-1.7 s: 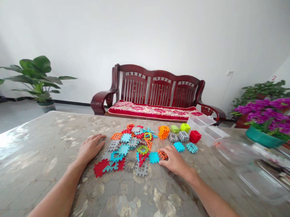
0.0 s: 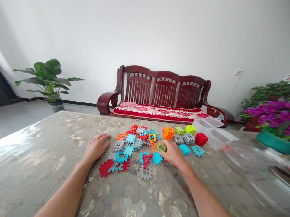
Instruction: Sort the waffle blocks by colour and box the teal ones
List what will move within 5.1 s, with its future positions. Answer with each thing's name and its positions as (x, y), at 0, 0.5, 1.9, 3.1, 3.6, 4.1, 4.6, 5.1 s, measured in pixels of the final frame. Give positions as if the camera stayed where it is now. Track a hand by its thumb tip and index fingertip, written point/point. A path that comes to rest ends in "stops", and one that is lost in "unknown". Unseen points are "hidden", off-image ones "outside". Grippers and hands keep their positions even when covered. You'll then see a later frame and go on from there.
green square frame block: (161, 148) (176, 129) (179, 129) stops
right hand: (162, 152)/(161, 143) (173, 132)/(177, 126) (183, 134)/(174, 125) (170, 139)/(163, 127) (169, 141)/(162, 130) (167, 140)/(162, 127) (167, 121)/(164, 127) (168, 120)/(165, 127)

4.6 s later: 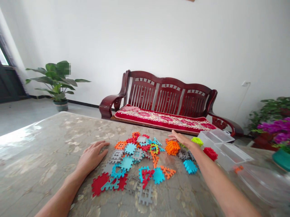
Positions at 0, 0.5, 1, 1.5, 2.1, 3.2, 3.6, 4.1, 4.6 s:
orange triangle block: (168, 172) (168, 172) (168, 172) (168, 172) (168, 172) (168, 172) (168, 172) (163, 164) (164, 164)
right hand: (172, 131)/(168, 137) (173, 130)/(169, 137) (172, 130)/(169, 138) (168, 130)/(167, 135) (164, 138)/(168, 139) (170, 131)/(170, 128) (172, 172)/(167, 160) (167, 166)/(163, 160) (157, 181)/(158, 169)

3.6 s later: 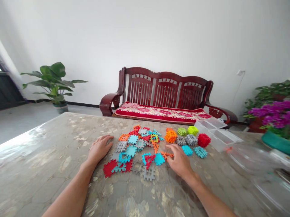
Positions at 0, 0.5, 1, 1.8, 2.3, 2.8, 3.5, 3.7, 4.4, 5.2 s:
teal solid square block: (159, 159) (159, 159) (160, 159) (163, 166) (165, 161) (167, 163) (189, 151) (194, 149) (192, 150) (191, 147)
orange triangle block: (167, 156) (163, 150) (164, 150) stops
right hand: (171, 155)/(166, 146) (166, 152)/(163, 147) (158, 164)/(158, 154) (169, 159)/(165, 152) (166, 166)/(162, 154) (171, 166)/(168, 153) (190, 149)/(193, 143) (192, 148)/(193, 144) (194, 154)/(192, 149) (195, 148)/(194, 146)

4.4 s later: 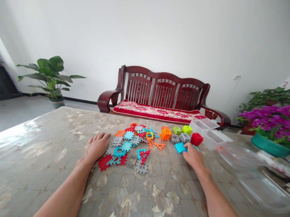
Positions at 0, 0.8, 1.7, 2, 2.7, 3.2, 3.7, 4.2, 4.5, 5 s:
teal solid square block: (185, 148) (184, 145) (179, 147) stops
right hand: (187, 152)/(185, 147) (188, 147)/(187, 144) (183, 147)/(185, 146) (183, 147)/(184, 146) (182, 147)/(183, 146) (181, 148)/(183, 143) (180, 148)/(183, 142) (179, 151)/(181, 143) (181, 150)/(183, 142) (179, 148)/(183, 143)

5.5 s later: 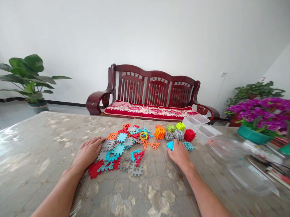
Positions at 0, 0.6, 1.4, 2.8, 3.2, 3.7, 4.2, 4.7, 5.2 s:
red triangle block: (138, 157) (138, 157) (138, 157) (138, 157) (138, 157) (138, 157) (139, 158) (145, 159) (145, 159)
right hand: (171, 148)/(174, 142) (185, 142)/(190, 138) (181, 146)/(185, 138) (176, 131)/(179, 127) (176, 134)/(178, 129) (177, 133)/(178, 126) (144, 159)/(138, 150) (150, 156)/(142, 153) (140, 158)/(135, 149)

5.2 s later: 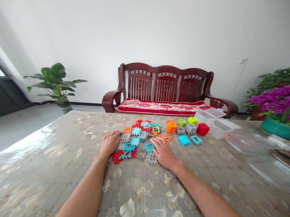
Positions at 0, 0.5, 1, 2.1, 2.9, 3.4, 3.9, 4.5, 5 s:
teal square frame block: (150, 147) (151, 148) (156, 150) (165, 142) (184, 138) stops
light blue solid square block: (136, 131) (136, 131) (136, 131) (136, 131) (136, 131) (136, 131) (136, 131) (147, 129) (197, 136)
right hand: (155, 149)/(149, 141) (155, 150)/(150, 140) (159, 147)/(155, 145) (167, 146)/(165, 137) (184, 139)/(187, 132) (169, 141)/(166, 137) (137, 134)/(137, 128) (149, 132)/(146, 124) (202, 141)/(195, 131)

